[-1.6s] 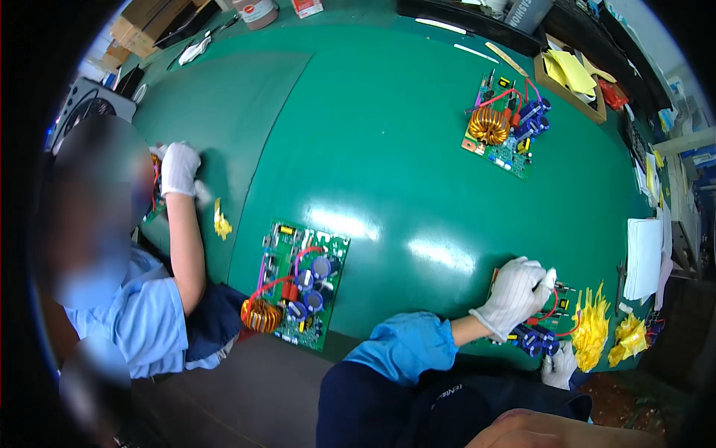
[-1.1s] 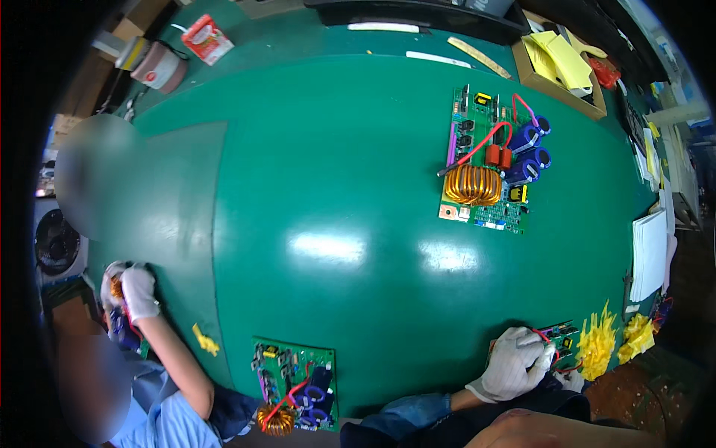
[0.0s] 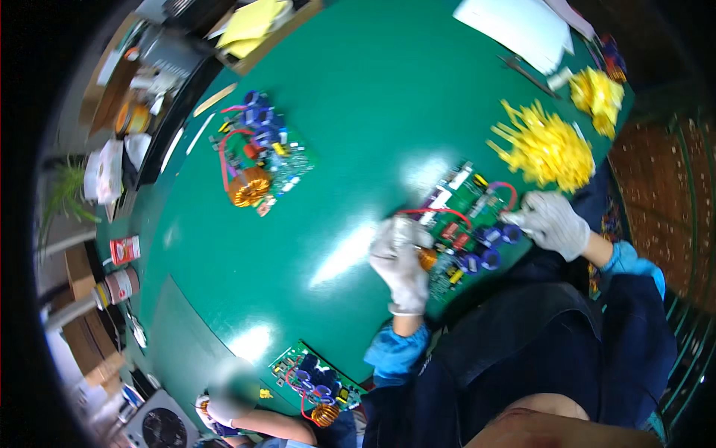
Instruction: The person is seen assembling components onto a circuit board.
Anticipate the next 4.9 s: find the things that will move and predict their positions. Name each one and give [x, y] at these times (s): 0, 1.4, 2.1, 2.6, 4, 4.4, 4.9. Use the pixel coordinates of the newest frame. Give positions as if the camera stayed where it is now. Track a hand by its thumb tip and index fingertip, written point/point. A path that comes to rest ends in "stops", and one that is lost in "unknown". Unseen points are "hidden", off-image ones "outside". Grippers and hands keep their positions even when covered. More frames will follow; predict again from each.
green circuit board with copper coil and blue capacitors: [459, 233] [445, 225] [393, 249] [362, 259] stops
small blade with tape-wrapped handle: [511, 218] [519, 217] [516, 210] [507, 212] hidden [405, 305] [432, 300]
left hand: [405, 220]/[422, 234] [395, 222]/[374, 223] [352, 225]/[311, 205] [426, 270]/[419, 258] [473, 263]/[449, 245] [469, 263]/[445, 247] [473, 267]/[449, 253]
right hand: [527, 225]/[504, 217] [514, 216]/[520, 190] [519, 210]/[519, 190] [508, 217]/[506, 195] [424, 300]/[419, 295] [432, 304]/[419, 300] [435, 302]/[420, 281]

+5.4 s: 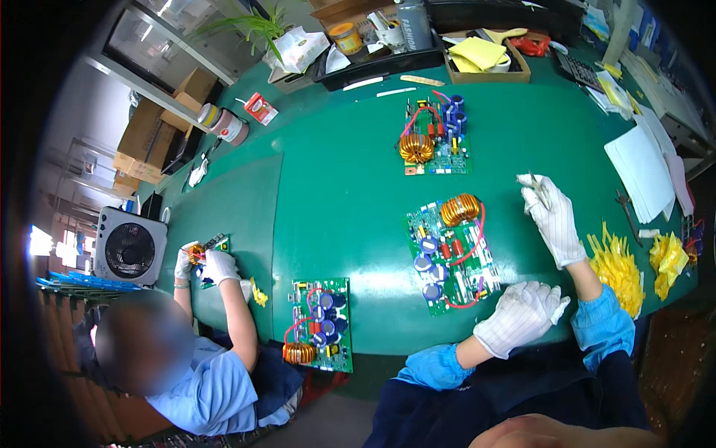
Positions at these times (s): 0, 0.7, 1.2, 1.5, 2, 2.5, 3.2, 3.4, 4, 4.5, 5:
green circuit board with copper coil and blue capacitors: [453, 255] [453, 255] [453, 255] [453, 255] [453, 255] [453, 255] [453, 255] [453, 255] [451, 253] [484, 250] [491, 248]
green circuit board with copper coil and blue capacitors: [435, 137] [442, 137] [450, 139] [451, 144] [443, 136] stops
small blade with tape-wrapped handle: [535, 186] [460, 107] [453, 103] [452, 111] [496, 155] [539, 209] [527, 231] [525, 233] [540, 232] [554, 252] [556, 267]
left hand: [559, 304]/[551, 292] [551, 315]/[551, 308] [540, 299]/[548, 309] [537, 305]/[544, 319] [560, 331]/[555, 331] [549, 355]/[555, 349] [557, 338]/[554, 330] [556, 341]/[554, 334] [432, 285]/[416, 272] [511, 311]/[491, 281] [522, 320]/[528, 309]
right hand: [525, 192]/[524, 182] [454, 130]/[457, 101] [460, 124]/[443, 99] [455, 134]/[442, 106] [516, 153]/[512, 136] [544, 220]/[535, 199] [537, 231]/[530, 210] [538, 238]/[523, 230] [539, 241]/[535, 218] [556, 259]/[556, 244] [565, 273]/[558, 255]

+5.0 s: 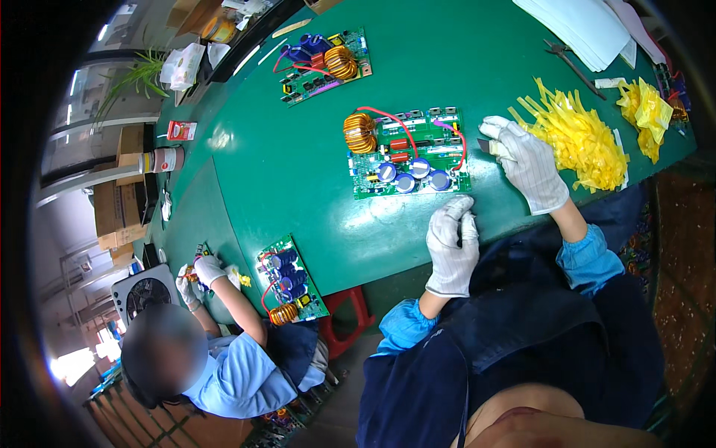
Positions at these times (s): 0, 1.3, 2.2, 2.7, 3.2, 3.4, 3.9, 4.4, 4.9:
green circuit board with copper coil and blue capacitors: [324, 66] [324, 66] [324, 66] [324, 66] [324, 66] [318, 65] [304, 92] [285, 116] [274, 114]
left hand: [468, 216]/[468, 203] [475, 215]/[476, 203] [482, 215]/[481, 199] [479, 213]/[479, 199] [417, 165]/[409, 144] [349, 65]/[322, 63] [286, 124]/[280, 100] [233, 112]/[232, 109] [275, 105]/[272, 111]

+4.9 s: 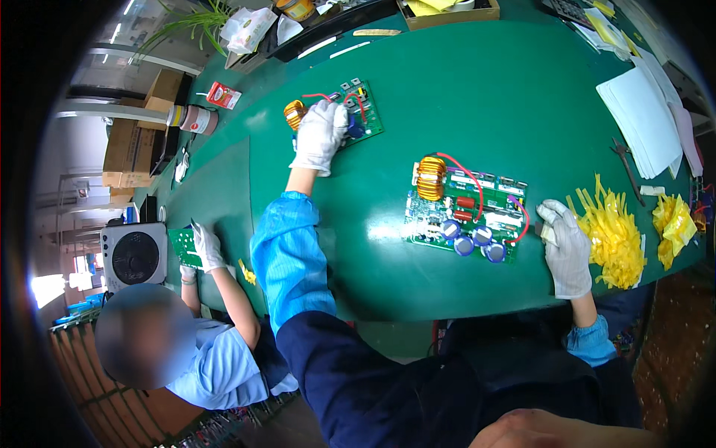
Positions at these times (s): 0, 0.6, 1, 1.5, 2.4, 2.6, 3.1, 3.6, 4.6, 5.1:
green circuit board with copper coil and blue capacitors: [465, 211] [465, 211] [465, 211] [465, 211] [465, 211] [465, 211] [465, 211] [465, 211] [505, 235] [514, 221]
green circuit board with copper coil and blue capacitors: [339, 115] [321, 119] stops
small blade with tape-wrapped handle: [545, 232] [538, 225] [540, 228] [542, 227] [543, 229] [543, 226] [531, 326] [546, 294] [566, 233] [583, 245]
left hand: [345, 108]/[337, 111] [349, 154]/[341, 133] [357, 151]/[344, 134] [358, 151]/[344, 133] [372, 151]/[368, 139] [366, 154]/[363, 138] [392, 195]/[395, 188] [394, 166]/[391, 155] [476, 198]/[484, 185] [532, 280]/[532, 255]
right hand: [554, 230]/[545, 211] [547, 230]/[540, 213] [549, 232]/[541, 215] [549, 231]/[542, 214] [550, 233]/[542, 215] [550, 233]/[541, 213] [549, 321]/[550, 303] [507, 416]/[525, 401] [553, 238]/[555, 216] [564, 258]/[553, 249]

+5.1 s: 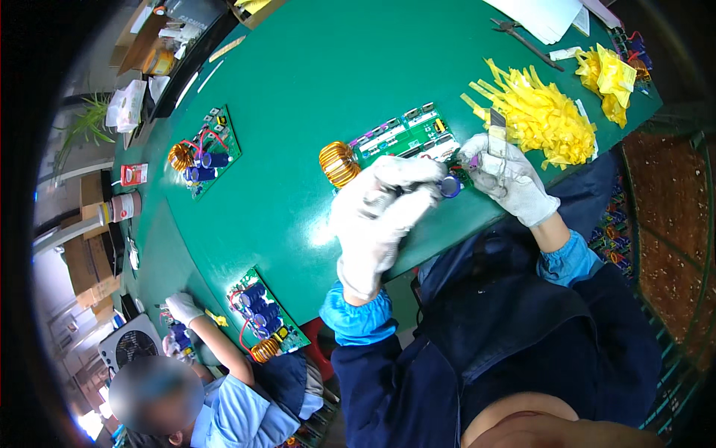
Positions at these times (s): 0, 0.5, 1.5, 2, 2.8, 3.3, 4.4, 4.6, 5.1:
green circuit board with copper coil and blue capacitors: [397, 148] [403, 170] [407, 160] [394, 168] [391, 169] [390, 166] [385, 166] [384, 167] [374, 156]
small blade with tape-wrapped handle: [497, 134] [509, 141] [498, 133] [478, 137] [456, 145] [468, 134] [438, 93] [438, 90] [441, 86]
left hand: [430, 199]/[423, 172] [338, 194]/[341, 179] [355, 165]/[330, 141] [341, 128]/[338, 113] [341, 132]/[338, 118] [340, 127]/[337, 116] [338, 128]/[337, 118] [337, 128]/[336, 117] [330, 121]/[336, 113]
right hand: [481, 158]/[464, 155] [490, 160]/[469, 146] [483, 140]/[470, 124] [478, 142]/[475, 133] [467, 149]/[465, 137] [468, 134]/[467, 129] [444, 117]/[444, 116] [444, 112]/[441, 111] [451, 109]/[441, 103]

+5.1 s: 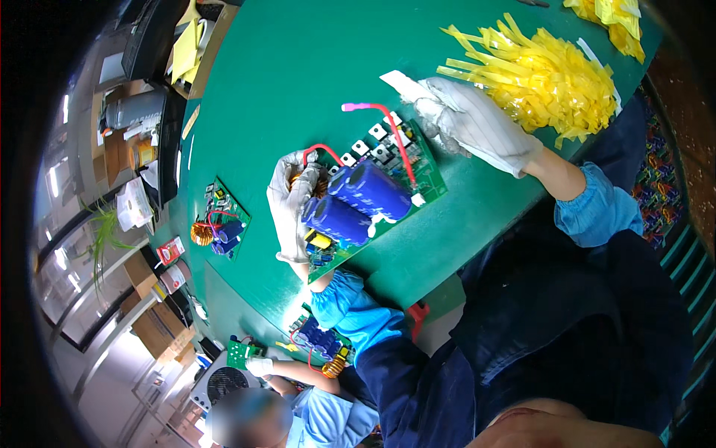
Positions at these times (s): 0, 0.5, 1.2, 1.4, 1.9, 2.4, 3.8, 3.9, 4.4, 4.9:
green circuit board with copper coil and blue capacitors: [364, 190] [352, 187] [365, 180] [371, 181] [383, 166] [397, 163] [418, 140] [420, 137] stops
small blade with tape-wrapped handle: [404, 86] [401, 90] [412, 84] [411, 88] [414, 85] [420, 79] hidden hidden hidden hidden
left hand: [310, 166]/[313, 154] [309, 168]/[310, 157] [307, 167]/[305, 156] [310, 165]/[308, 155] [318, 164]/[312, 154] [320, 162]/[309, 152] [286, 179]/[303, 158] [285, 179]/[302, 159] [278, 191]/[306, 167] [283, 188]/[308, 166]
right hand: [424, 112]/[414, 104] [421, 103]/[410, 110] [437, 115]/[407, 95] [431, 131]/[414, 106] [434, 104]/[418, 93] [443, 108]/[427, 76] [491, 102]/[470, 64] [496, 96]/[477, 61] [518, 80]/[504, 47] [513, 78]/[500, 46]

